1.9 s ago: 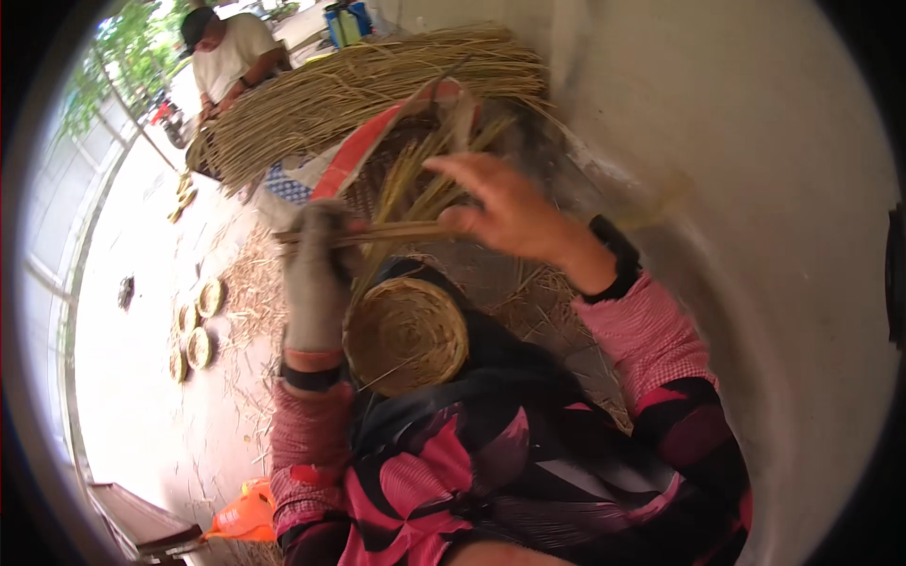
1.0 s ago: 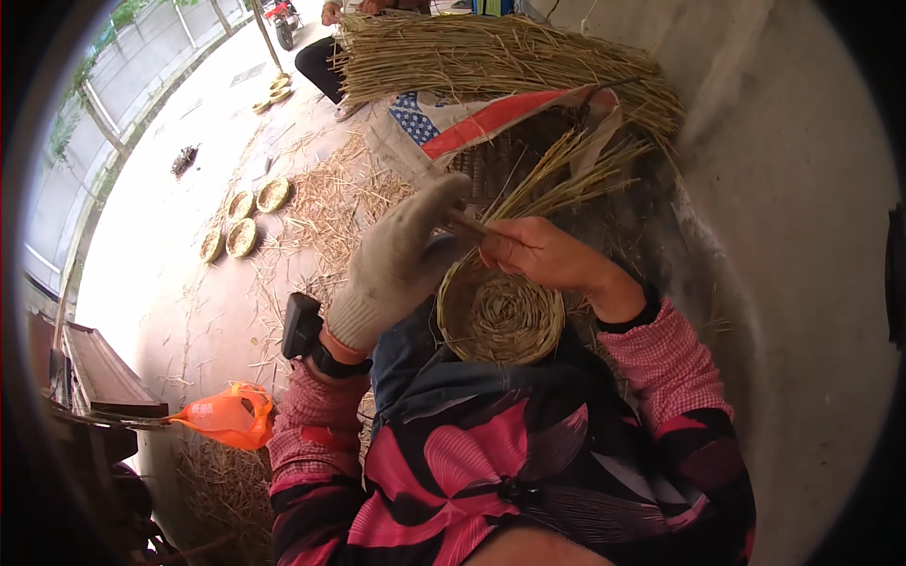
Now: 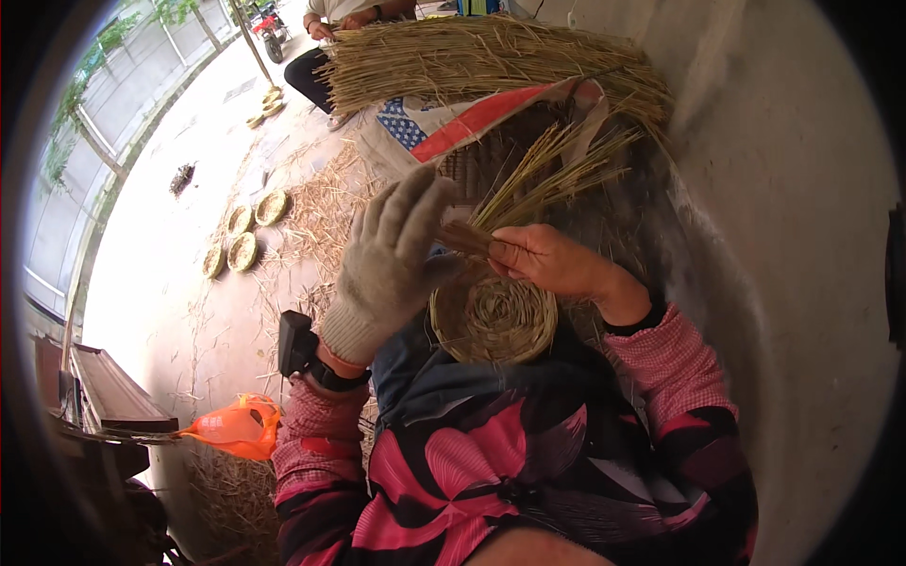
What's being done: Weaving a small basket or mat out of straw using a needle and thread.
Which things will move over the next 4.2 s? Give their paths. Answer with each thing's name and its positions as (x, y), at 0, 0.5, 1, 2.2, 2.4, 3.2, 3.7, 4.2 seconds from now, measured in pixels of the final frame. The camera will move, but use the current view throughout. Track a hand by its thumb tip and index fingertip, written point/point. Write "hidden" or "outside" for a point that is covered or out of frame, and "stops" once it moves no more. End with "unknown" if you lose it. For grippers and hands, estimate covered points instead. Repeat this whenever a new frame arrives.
small bunch of straw stalks: (481, 243) (491, 259) (493, 284) (591, 284) (595, 283) (599, 207) (591, 202) (590, 210)
left hand: (450, 251)/(441, 181) (477, 278)/(474, 241) (463, 299)/(458, 267) (468, 240)/(451, 230) (482, 241)/(463, 230) (450, 229)/(453, 231) (458, 229)/(461, 227) (450, 227)/(452, 228)
right hand: (489, 251)/(498, 269) (495, 271)/(504, 284) (486, 295)/(485, 289) (500, 311)/(502, 304) (499, 310)/(503, 305) (519, 245)/(520, 243) (509, 243)/(511, 243) (505, 247)/(506, 248)

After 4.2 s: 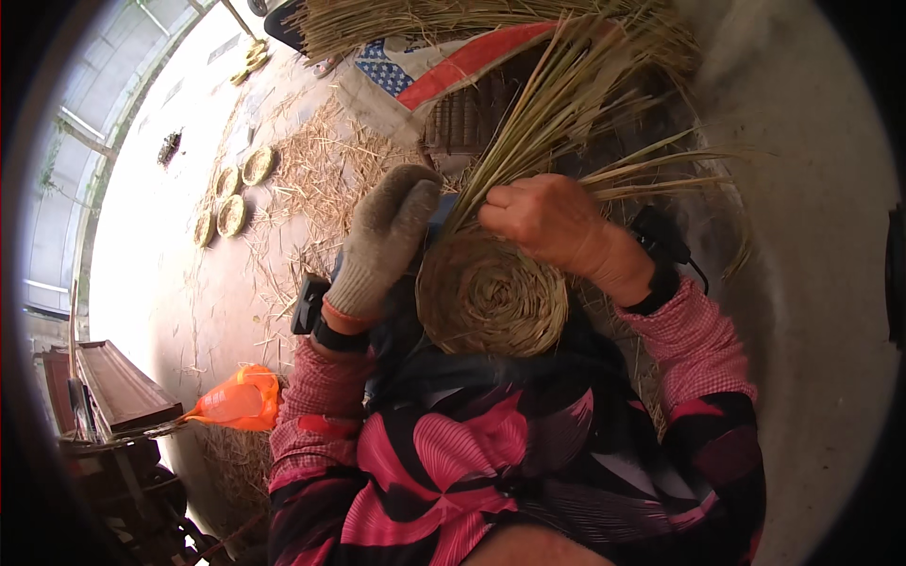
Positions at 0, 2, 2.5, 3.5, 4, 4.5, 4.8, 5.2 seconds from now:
small coiled straw basket: (491, 290) (512, 297) (506, 316) (514, 296) (516, 296) (513, 299) (518, 309) (508, 304)
long metal needle: hidden hidden hidden hidden hidden (520, 198) (524, 234) (494, 212)
left hand: (437, 197)/(441, 195) (490, 246)/(485, 229) (480, 259)/(480, 240) (470, 280)/(458, 267) (472, 276)/(468, 265) (483, 274)/(476, 265) (409, 253)/(419, 224) (462, 272)/(464, 259)
right hand: (505, 220)/(506, 222) (515, 241)/(515, 220) (513, 249)/(526, 248) (532, 235)/(540, 236) (528, 235)/(537, 236) (528, 225)/(534, 224) (548, 244)/(555, 241) (525, 240)/(527, 236)

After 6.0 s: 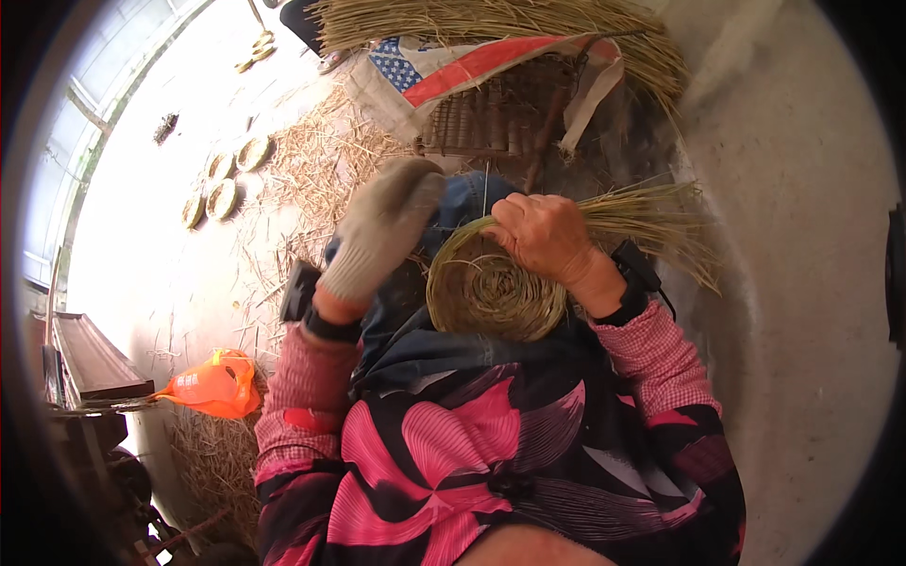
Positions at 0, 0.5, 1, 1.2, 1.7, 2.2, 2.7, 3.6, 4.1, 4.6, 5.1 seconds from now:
small coiled straw basket: (495, 282) (490, 287) (491, 287) (490, 288) (481, 287) (488, 273) (489, 283) (487, 273) (509, 301) (489, 287) (493, 288)
long metal needle: (486, 192) (420, 138) (366, 176) (349, 191) (447, 236) (551, 287) (474, 213) hidden hidden (445, 135) (465, 153)
thin binding thread: (478, 259) (450, 217) (424, 220) (419, 226) hidden hidden hidden hidden hidden (462, 199) (452, 210)
left hand: (436, 192)/(438, 182) (424, 145)/(445, 155) (406, 198)/(416, 193) (371, 187)/(384, 186) (429, 153)/(443, 132) (527, 286)/(528, 269) (449, 247)/(454, 213) (435, 271)/(431, 258) (509, 247)/(509, 205) (474, 190)/(477, 177) (452, 178)/(462, 179)
right hand: (482, 231)/(510, 222) (471, 240)/(499, 229) (472, 239)/(499, 229) (478, 239)/(500, 228) (485, 234)/(501, 230) (491, 230)/(506, 222) (489, 224)/(501, 216) (481, 215)/(493, 209) (493, 247)/(499, 238) (484, 239)/(499, 230) (488, 241)/(502, 228)

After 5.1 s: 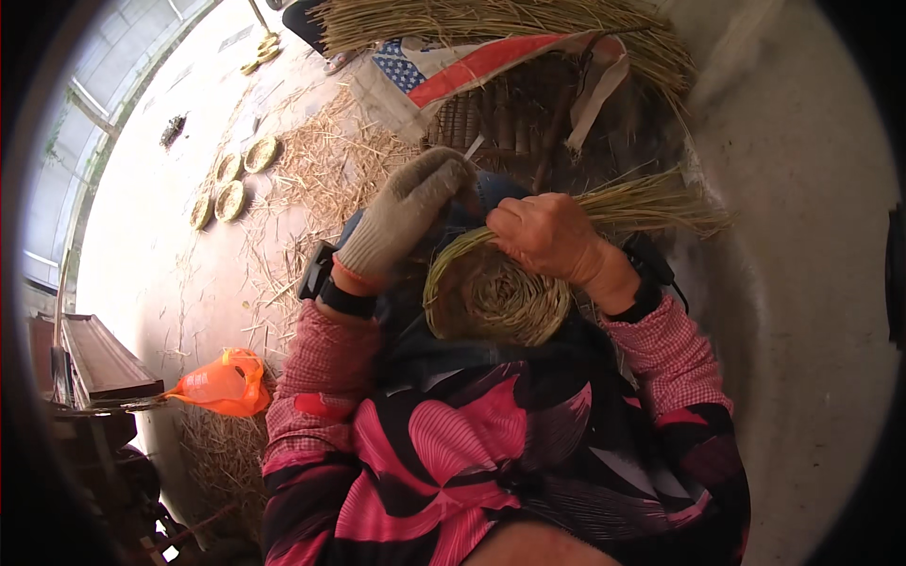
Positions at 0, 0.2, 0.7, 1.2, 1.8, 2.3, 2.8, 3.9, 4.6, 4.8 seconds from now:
small coiled straw basket: (497, 289) (497, 286) (497, 284) (499, 284) (501, 283) (496, 279) (502, 279) (529, 276) (563, 274) (563, 276)
long metal needle: (469, 153) (456, 212) (380, 160) hidden hidden (435, 220) hidden hidden hidden hidden
thin binding thread: (458, 208) (454, 212) (445, 226) hidden hidden hidden hidden (371, 266) (426, 257) (426, 257)
left hand: (455, 178)/(466, 179) (451, 227)/(457, 217) (397, 182)/(386, 197) (446, 241)/(436, 230) (459, 262)/(444, 247) (406, 243)/(409, 230) (448, 270)/(445, 256) (275, 296)/(280, 291) unknown
right hand: (492, 241)/(506, 228) (493, 239)/(509, 227) (499, 237)/(504, 220) (494, 230)/(510, 225) (515, 231)/(527, 226) (512, 221)/(524, 220) (514, 220)/(525, 220) (566, 231)/(569, 227) (583, 220)/(587, 222) (582, 223)/(588, 224)

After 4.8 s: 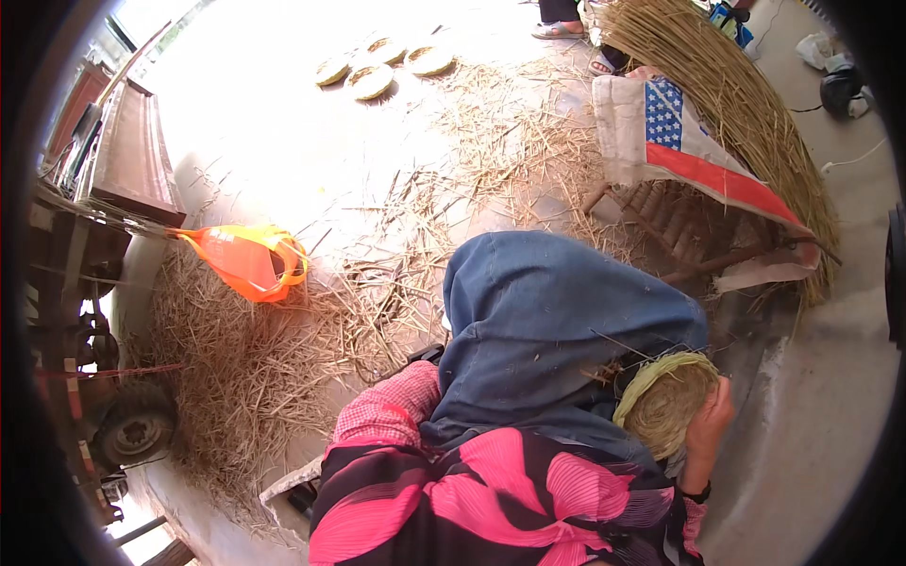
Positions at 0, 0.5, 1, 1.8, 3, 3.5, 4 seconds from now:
small coiled straw basket: (667, 405) (662, 407) (664, 404) (673, 359) (676, 363) (674, 360) (661, 361)
left hand: (484, 333)/(478, 329) (505, 341)/(497, 336) (512, 344)/(503, 339) (185, 274)/(188, 271) (141, 185)/(146, 184) (125, 167)/(127, 163) (342, 256)/(342, 258)
right hand: (713, 381)/(709, 379) (711, 380)/(707, 381) (712, 379)/(706, 378) (710, 360)/(711, 351) (708, 361)/(715, 349) (709, 357)/(714, 346) (713, 351)/(722, 331)

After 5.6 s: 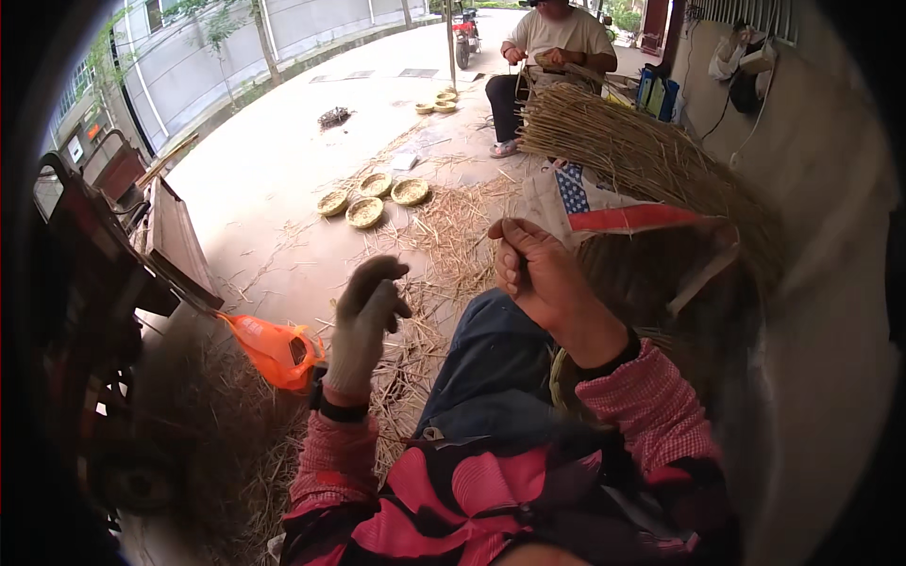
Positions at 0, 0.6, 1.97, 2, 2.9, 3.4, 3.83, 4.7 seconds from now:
long metal needle: hidden hidden hidden hidden (378, 309) (380, 312) (381, 311) (404, 338)
length of thin pale thread: (460, 269) (512, 312) (524, 312) (522, 315) (465, 328) (464, 327) (464, 337) (464, 357)
left hand: (373, 295)/(379, 274) (403, 333)/(409, 341) (520, 357)/(523, 348) (512, 359)/(515, 350) (376, 304)/(378, 300) (374, 312)/(377, 299) (378, 308)/(380, 298) (417, 334)/(431, 331)
right hand: (509, 216)/(491, 229) (556, 238)/(538, 250) (547, 270)/(534, 281) (545, 271)/(533, 282) (478, 341)/(478, 364) (476, 340)/(477, 363) unknown

